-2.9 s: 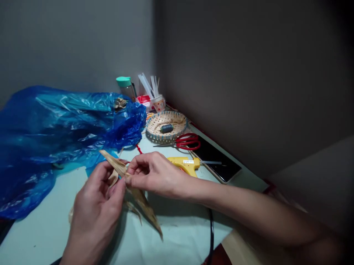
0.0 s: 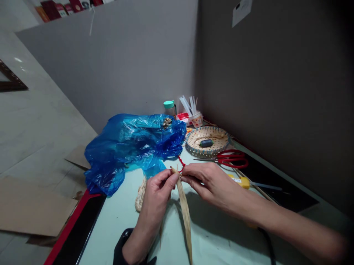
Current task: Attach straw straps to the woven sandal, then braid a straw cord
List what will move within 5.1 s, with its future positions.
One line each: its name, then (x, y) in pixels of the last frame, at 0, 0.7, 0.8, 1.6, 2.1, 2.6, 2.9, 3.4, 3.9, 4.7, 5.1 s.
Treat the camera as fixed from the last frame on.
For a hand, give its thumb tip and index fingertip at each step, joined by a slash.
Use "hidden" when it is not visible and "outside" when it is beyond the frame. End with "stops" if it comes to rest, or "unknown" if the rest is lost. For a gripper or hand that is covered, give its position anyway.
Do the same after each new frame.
bunch of pale straw strips: (180, 188) (177, 185) (179, 187) (172, 175) (171, 194) (175, 197) (177, 190) (178, 179) (182, 174) (185, 170) (184, 174)
left hand: (180, 172)/(181, 182) (176, 171)/(180, 179) (176, 170)/(180, 178) (171, 169)/(174, 178) (177, 172)/(176, 179) (177, 172)/(180, 180) (180, 176)/(188, 181) (175, 177)/(174, 170) (180, 178)/(183, 181) (181, 174)/(183, 169) (182, 176)/(186, 174)
right hand: (183, 177)/(188, 189) (176, 189)/(176, 189) (176, 188)/(176, 188) (189, 186)/(184, 192) (179, 195)/(178, 199) (174, 178)/(177, 187) (178, 176)/(175, 185) (178, 176)/(183, 184) (183, 172)/(184, 178) (181, 169)/(186, 176) (184, 178)/(180, 170)

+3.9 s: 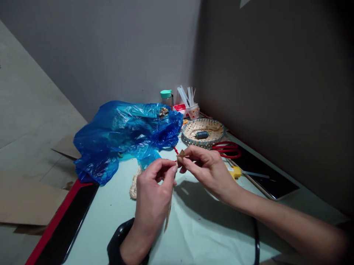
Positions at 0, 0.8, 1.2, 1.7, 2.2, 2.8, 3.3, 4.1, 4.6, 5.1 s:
bunch of pale straw strips: (179, 162) (182, 157) (180, 162) (175, 162) (175, 161) (172, 161) (175, 177) (182, 182) (186, 178) (173, 164)
left hand: (177, 166)/(179, 169) (178, 161)/(180, 158) (179, 164)/(182, 162) (175, 163)/(176, 161) unknown
right hand: (180, 160)/(181, 166) (179, 156)/(183, 163) (181, 166)/(177, 158) (179, 166)/(178, 161) (181, 166)/(172, 158) (178, 169)/(179, 167) (180, 168)/(176, 166) (178, 169)/(174, 170) (182, 167)/(175, 175) (181, 164)/(177, 154)

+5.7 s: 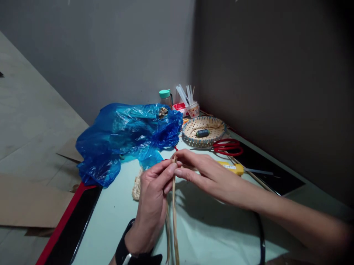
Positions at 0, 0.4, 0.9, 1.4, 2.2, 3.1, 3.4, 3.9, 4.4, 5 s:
bunch of pale straw strips: (174, 180) (180, 178) (183, 176) (180, 178) (181, 157) (179, 165) (179, 167) (182, 169) (157, 186) (146, 180)
left hand: (178, 163)/(178, 161) (178, 162)/(179, 163) (178, 164)/(174, 161) (175, 164)/(174, 168) (181, 178)/(190, 166) (181, 161)/(180, 158) (183, 162)/(180, 159) (181, 164)/(177, 161) (160, 159)/(158, 159) (150, 158)/(151, 158)
right hand: (176, 168)/(176, 167) (176, 167)/(173, 170) (179, 165)/(184, 173) (178, 169)/(182, 180) (182, 154)/(182, 166) (180, 163)/(185, 156) (182, 165)/(183, 155) (183, 169)/(183, 164) (187, 153)/(185, 158) (173, 149)/(171, 152)

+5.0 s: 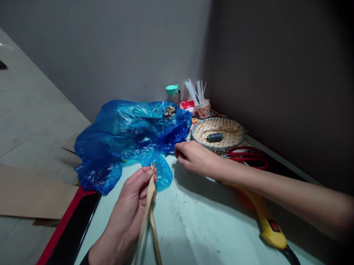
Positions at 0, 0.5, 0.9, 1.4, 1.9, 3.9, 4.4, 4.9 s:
bunch of pale straw strips: (150, 199) (194, 178) (196, 181) (184, 179) (187, 190) (189, 204) (186, 203) (184, 203)
red twisted cord: (194, 167) (192, 161) (192, 160) (184, 157) (185, 162) hidden (184, 158) (190, 162)
left hand: (155, 170)/(156, 170) (194, 161)/(194, 164) (199, 167)/(202, 166) (192, 164)/(190, 163) (193, 168)/(187, 163) (194, 169)/(191, 173) (193, 166)/(188, 171) (195, 166)/(191, 169)
right hand: (182, 157)/(179, 161) (201, 162)/(198, 168) (201, 160)/(197, 167) (193, 153)/(191, 156) (194, 171)/(198, 173) (189, 166)/(186, 167) (188, 158)/(191, 160) (195, 166)/(198, 166)

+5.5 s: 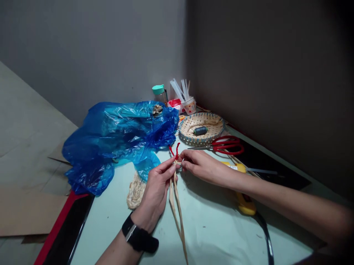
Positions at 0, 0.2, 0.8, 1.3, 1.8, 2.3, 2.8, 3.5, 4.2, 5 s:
bunch of pale straw strips: (175, 185) (176, 183) (178, 175) (182, 172) (179, 174) (178, 180) (179, 179) (180, 177) (180, 179) (176, 184)
left hand: (181, 166)/(179, 157) (182, 167)/(176, 158) (183, 169)/(177, 164) (182, 165)/(180, 171) (182, 167)/(182, 170) (179, 170)/(178, 169) (177, 175)/(178, 181) (192, 197)/(200, 201) (181, 172)/(179, 182) (181, 174)/(181, 178)
right hand: (183, 162)/(183, 167) (183, 165)/(182, 169) (182, 175)/(184, 171) (201, 185)/(189, 176) (196, 197)/(182, 191) (179, 171)/(180, 174) (180, 170)/(185, 176) (181, 173)/(183, 180) (188, 174)/(194, 182) (177, 171)/(177, 175)

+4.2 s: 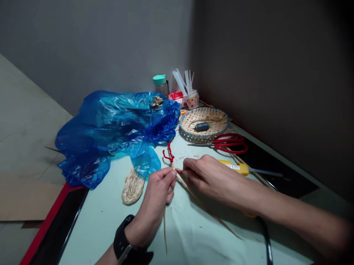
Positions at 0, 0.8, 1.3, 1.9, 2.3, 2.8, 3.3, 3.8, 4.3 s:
bunch of pale straw strips: (178, 177) (173, 182) (178, 179) (178, 177) stops
left hand: (179, 169)/(177, 180) (179, 172)/(178, 176) (174, 173)/(176, 183) (182, 191)/(187, 195) (184, 169)/(189, 168) (181, 166)/(181, 168) (181, 163)/(178, 172) (181, 168)/(180, 172) (182, 170)/(178, 173)
right hand: (187, 171)/(192, 180) (175, 168)/(174, 172) (180, 173)/(184, 182) (180, 176)/(184, 183) (181, 173)/(183, 180) (183, 175)/(187, 185) (184, 179)/(188, 185) stops

